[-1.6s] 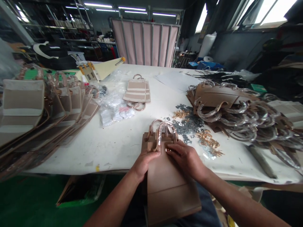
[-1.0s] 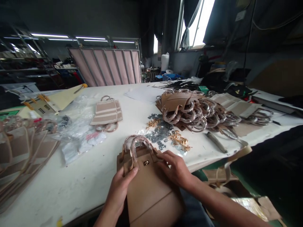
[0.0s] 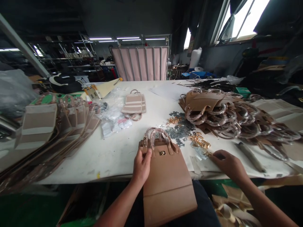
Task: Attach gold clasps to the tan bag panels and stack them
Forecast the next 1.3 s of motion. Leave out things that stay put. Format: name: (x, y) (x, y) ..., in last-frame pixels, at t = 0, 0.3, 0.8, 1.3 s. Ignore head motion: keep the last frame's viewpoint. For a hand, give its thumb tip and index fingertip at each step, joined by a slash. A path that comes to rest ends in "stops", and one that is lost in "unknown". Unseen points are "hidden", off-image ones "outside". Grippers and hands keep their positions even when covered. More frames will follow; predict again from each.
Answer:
tan bag panel with handles: (167, 178) (164, 174) (163, 171) (158, 184)
small gold clasp: (209, 154) (207, 151) (175, 148) (150, 153)
left hand: (151, 149)/(149, 153) (144, 146)/(143, 143) (144, 145)/(149, 146) (141, 150)/(145, 153)
right hand: (211, 155)/(214, 157) (209, 150)/(213, 153) (176, 149)/(176, 150) (150, 157)/(151, 153)

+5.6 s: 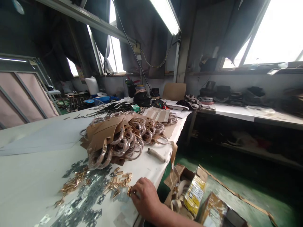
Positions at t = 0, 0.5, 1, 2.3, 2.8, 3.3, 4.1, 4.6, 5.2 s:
small gold clasp: (130, 190) (127, 198) outside hidden hidden outside outside outside outside
right hand: (134, 196)/(131, 194) (132, 190)/(131, 185) outside unknown

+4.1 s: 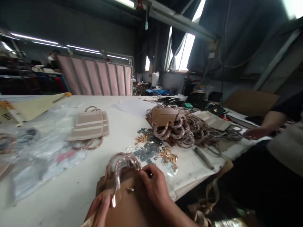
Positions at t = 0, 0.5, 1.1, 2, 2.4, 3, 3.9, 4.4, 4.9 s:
tan bag panel with handles: (135, 210) (136, 215) outside outside outside outside outside outside outside
small gold clasp: (114, 201) (116, 203) (118, 207) (121, 205) (121, 204) (121, 201) hidden hidden hidden
small gold clasp: (143, 185) (150, 169) (148, 202) (153, 186) (154, 186) (155, 185) (155, 187) (151, 191) (147, 196)
right hand: (142, 171)/(143, 175) (152, 167)/(153, 173) (152, 202)/(154, 206) (157, 187)/(158, 193) (158, 190)/(159, 190) (156, 188)/(157, 192) (157, 192)/(158, 196) (155, 198)/(154, 194) (152, 202)/(150, 197)

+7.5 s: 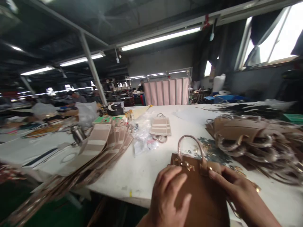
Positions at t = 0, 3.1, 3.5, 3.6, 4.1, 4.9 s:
tan bag panel with handles: (201, 199) (164, 124) stops
tan bag panel with handles: hidden (191, 160) (196, 185) (199, 196) (196, 201) (196, 202)
left hand: (184, 189)/(185, 173) (172, 145)/(169, 141) unknown
right hand: (214, 172)/(212, 177) (198, 170)/(196, 165) (250, 184)/(251, 182) (256, 188)/(259, 187) (275, 202)/(274, 198) (276, 202)/(271, 197)

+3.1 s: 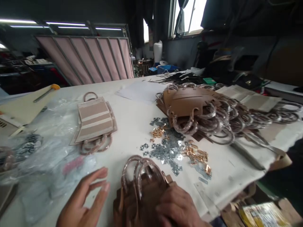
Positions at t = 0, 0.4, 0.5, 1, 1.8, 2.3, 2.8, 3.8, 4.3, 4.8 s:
tan bag panel with handles: (149, 205) outside outside outside outside outside outside hidden hidden outside
small gold clasp: hidden hidden hidden hidden (228, 177) outside outside hidden hidden outside
right hand: (165, 222)/(160, 219) (213, 178)/(210, 171) (214, 174)/(212, 167) (226, 179)/(220, 169) (230, 183)/(224, 176) outside outside unknown

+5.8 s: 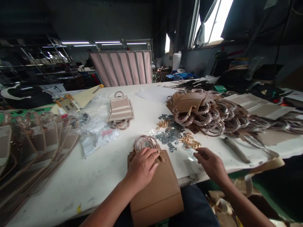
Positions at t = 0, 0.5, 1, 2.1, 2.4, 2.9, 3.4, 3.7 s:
tan bag panel with handles: (155, 186) (152, 187) (154, 184) (160, 191) (162, 191) (163, 192) (162, 189) (159, 188)
small gold clasp: (195, 151) (163, 169) hidden (174, 167) (175, 167) (173, 165) (172, 165) (170, 167)
left hand: (155, 163)/(160, 156) (163, 158)/(161, 160) (168, 144)/(167, 156) (164, 168)/(164, 159) (167, 168)/(166, 163) (166, 166)/(166, 165) (165, 165)/(166, 170) (163, 166)/(163, 170)
right hand: (194, 154)/(195, 153) (164, 173)/(159, 168) (159, 165)/(155, 165) (179, 173)/(174, 168) (180, 173)/(175, 168) (178, 172)/(172, 169) (175, 168)/(170, 163) (173, 168)/(169, 161)

